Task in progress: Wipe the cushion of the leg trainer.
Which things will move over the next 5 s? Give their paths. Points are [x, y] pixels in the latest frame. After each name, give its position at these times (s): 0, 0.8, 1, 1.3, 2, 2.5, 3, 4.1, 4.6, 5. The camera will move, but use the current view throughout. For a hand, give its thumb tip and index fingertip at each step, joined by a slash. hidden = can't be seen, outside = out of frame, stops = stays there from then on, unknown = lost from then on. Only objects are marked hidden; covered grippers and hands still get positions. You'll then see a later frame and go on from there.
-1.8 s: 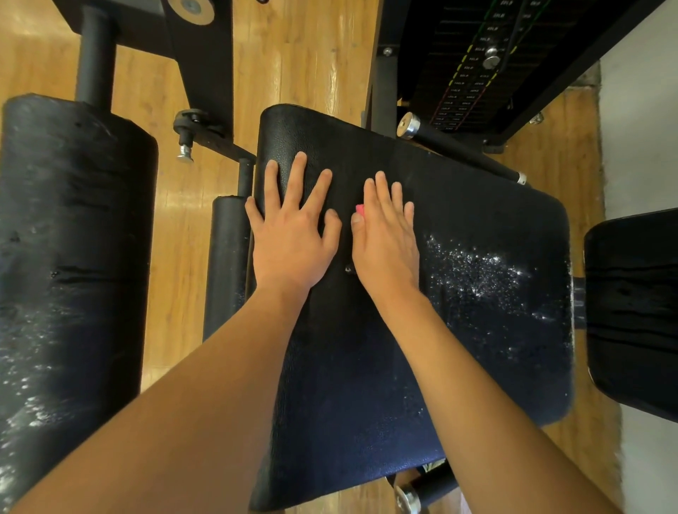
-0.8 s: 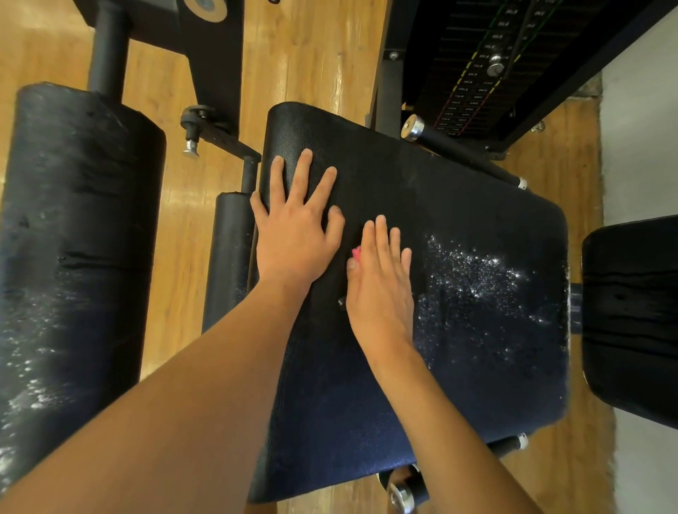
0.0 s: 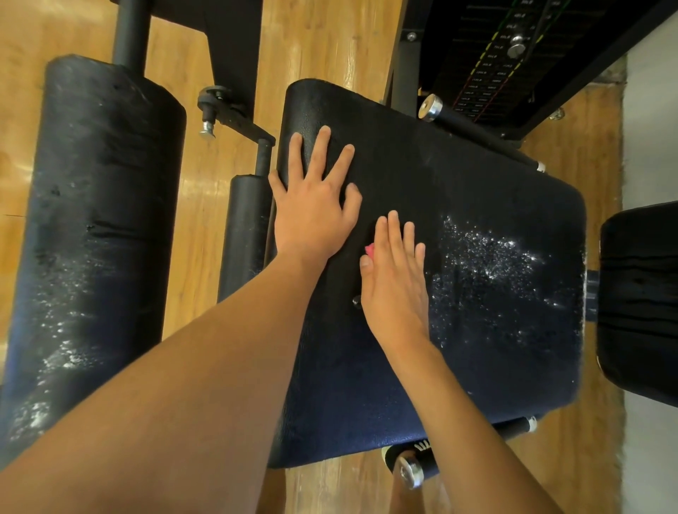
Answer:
pink and black cleaning cloth: [370, 251] [367, 280] [369, 272] [364, 331] [370, 333] [368, 369] [368, 359] [365, 406] [398, 273] [420, 156]
left hand: [348, 182]/[343, 146] [348, 182]/[342, 146] [348, 182]/[343, 147] [349, 182]/[344, 147] [351, 182]/[346, 148] [358, 223]/[346, 181] [356, 222]/[346, 182] stops
right hand: [371, 254]/[387, 215] [368, 283]/[382, 245] [370, 275]/[385, 238] [366, 329]/[383, 294] [371, 338]/[389, 301] [370, 370]/[387, 334] [369, 362]/[386, 326] [367, 408]/[378, 370] [396, 280]/[415, 246] [423, 158]/[440, 126]

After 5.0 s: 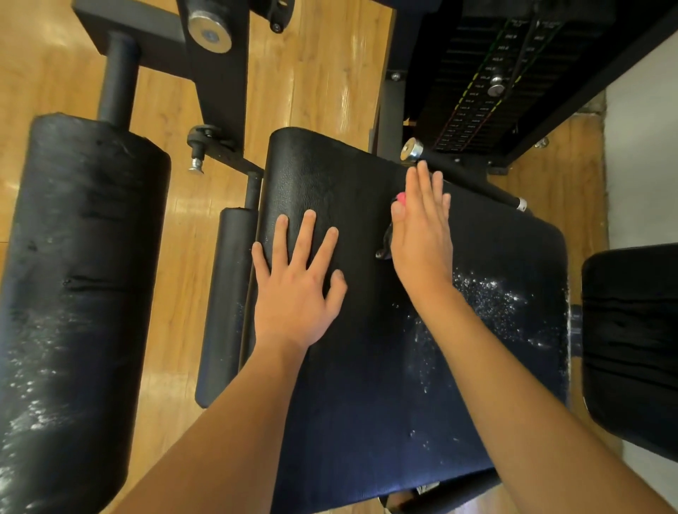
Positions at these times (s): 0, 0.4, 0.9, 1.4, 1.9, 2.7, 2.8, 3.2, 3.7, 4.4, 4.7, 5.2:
pink and black cleaning cloth: [400, 199] [391, 149] [387, 185] [387, 184] [387, 191] [391, 222] [391, 237] [391, 238] [386, 270] [388, 308] [391, 302] [392, 323]
right hand: [402, 203]/[419, 171] [396, 150]/[407, 122] [391, 186]/[400, 153] [391, 185]/[402, 153] [391, 193]/[400, 161] [394, 224]/[405, 189] [395, 239]/[406, 203] [395, 241]/[408, 206] [390, 274]/[403, 237] [389, 311]/[405, 274] [385, 300]/[403, 264] [386, 319]/[404, 284]

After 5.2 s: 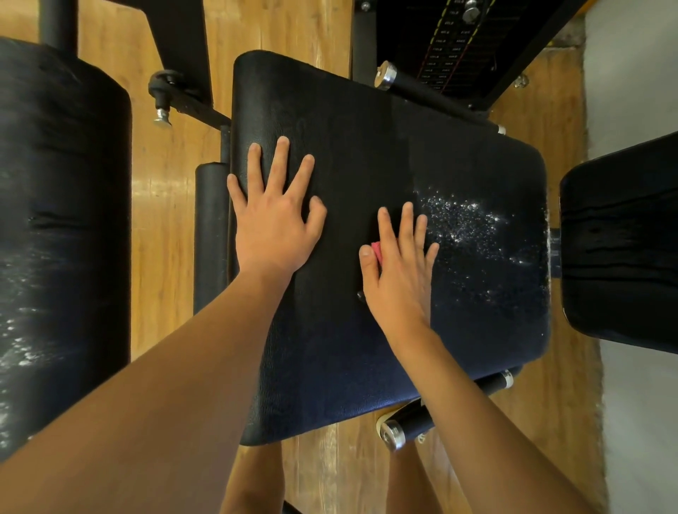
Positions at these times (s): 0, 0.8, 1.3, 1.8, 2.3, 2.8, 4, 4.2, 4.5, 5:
pink and black cleaning cloth: [376, 251] [374, 280] [374, 327] [377, 338] [395, 343] [402, 338] [405, 125] [404, 122] [394, 124] [390, 122]
left hand: [312, 195]/[303, 155] [312, 193]/[303, 154] [312, 194]/[303, 155] [312, 195]/[303, 156] [313, 194]/[303, 155] [314, 196]/[305, 157] [334, 148]/[315, 112] stops
right hand: [370, 247]/[385, 212] [371, 277]/[390, 243] [370, 324]/[387, 290] [374, 334]/[389, 295] [362, 378]/[399, 345] [386, 346]/[398, 325] [400, 142]/[397, 125] [393, 131]/[394, 117] [387, 123]/[395, 117] [382, 116]/[397, 87]

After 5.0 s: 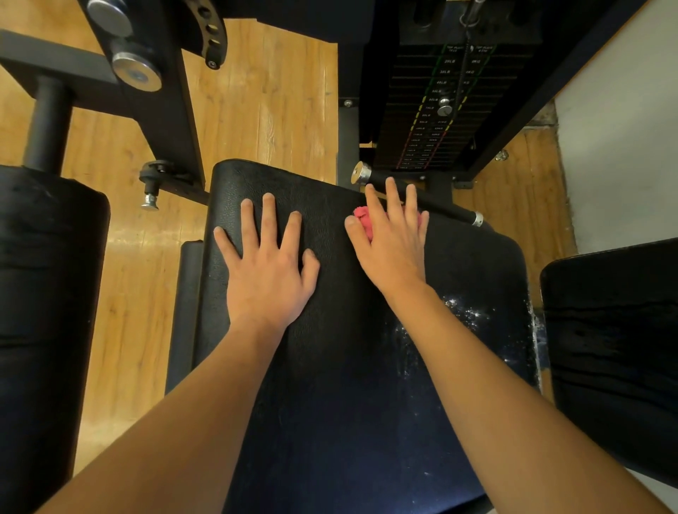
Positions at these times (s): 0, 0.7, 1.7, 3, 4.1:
pink and black cleaning cloth: [363, 220] [366, 225] [362, 189] [346, 235] [347, 250]
right hand: [354, 216]/[370, 187] [367, 223]/[382, 195] [369, 194]/[373, 178] [348, 236]/[358, 209] [348, 251]/[361, 223]

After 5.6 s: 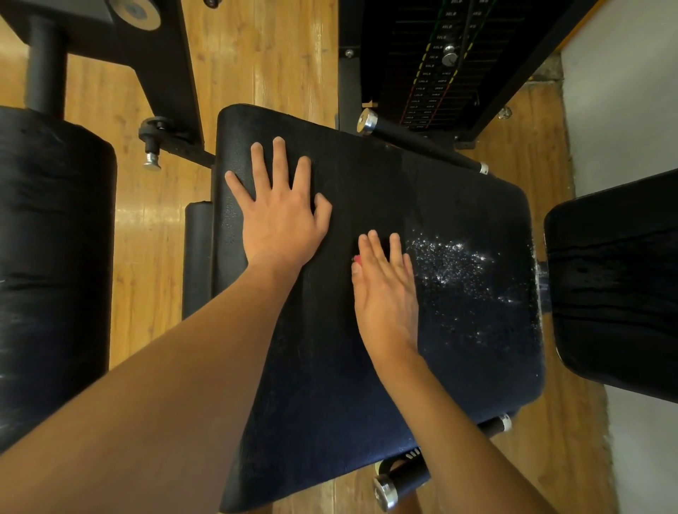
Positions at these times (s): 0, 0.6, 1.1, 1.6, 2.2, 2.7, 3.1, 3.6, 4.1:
pink and black cleaning cloth: [357, 259] [355, 265] [358, 274] [352, 322] [352, 329] [355, 330] [358, 345] [355, 365] [354, 366]
left hand: [317, 191]/[299, 158] [315, 191]/[298, 158] [317, 191]/[299, 158] [316, 190]/[298, 158] [317, 192]/[299, 159] [317, 190]/[301, 157] [326, 214]/[314, 173] [334, 238]/[318, 196] [334, 237]/[317, 197]
right hand: [360, 261]/[366, 233] [359, 269]/[366, 241] [359, 279]/[365, 254] [355, 329]/[361, 303] [357, 334]/[364, 307] [358, 336]/[366, 309] [361, 350]/[369, 323] [359, 369]/[366, 339] [359, 372]/[363, 343]

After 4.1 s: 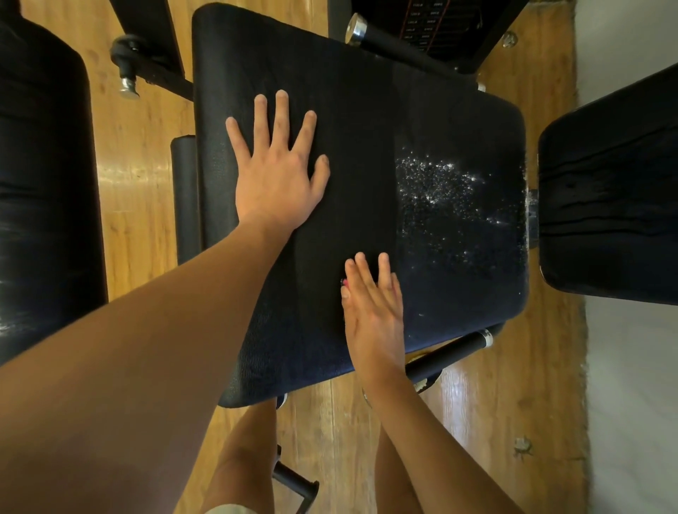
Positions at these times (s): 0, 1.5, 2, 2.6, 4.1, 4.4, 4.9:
pink and black cleaning cloth: [345, 282] [358, 126] [351, 53] [358, 74] [358, 112] [360, 94] [360, 111]
right hand: [350, 287]/[354, 261] [362, 136]/[363, 113] [356, 48]/[353, 32] [361, 69]/[367, 49] [362, 111]/[368, 89] [363, 93]/[371, 71] [366, 110]/[372, 89]

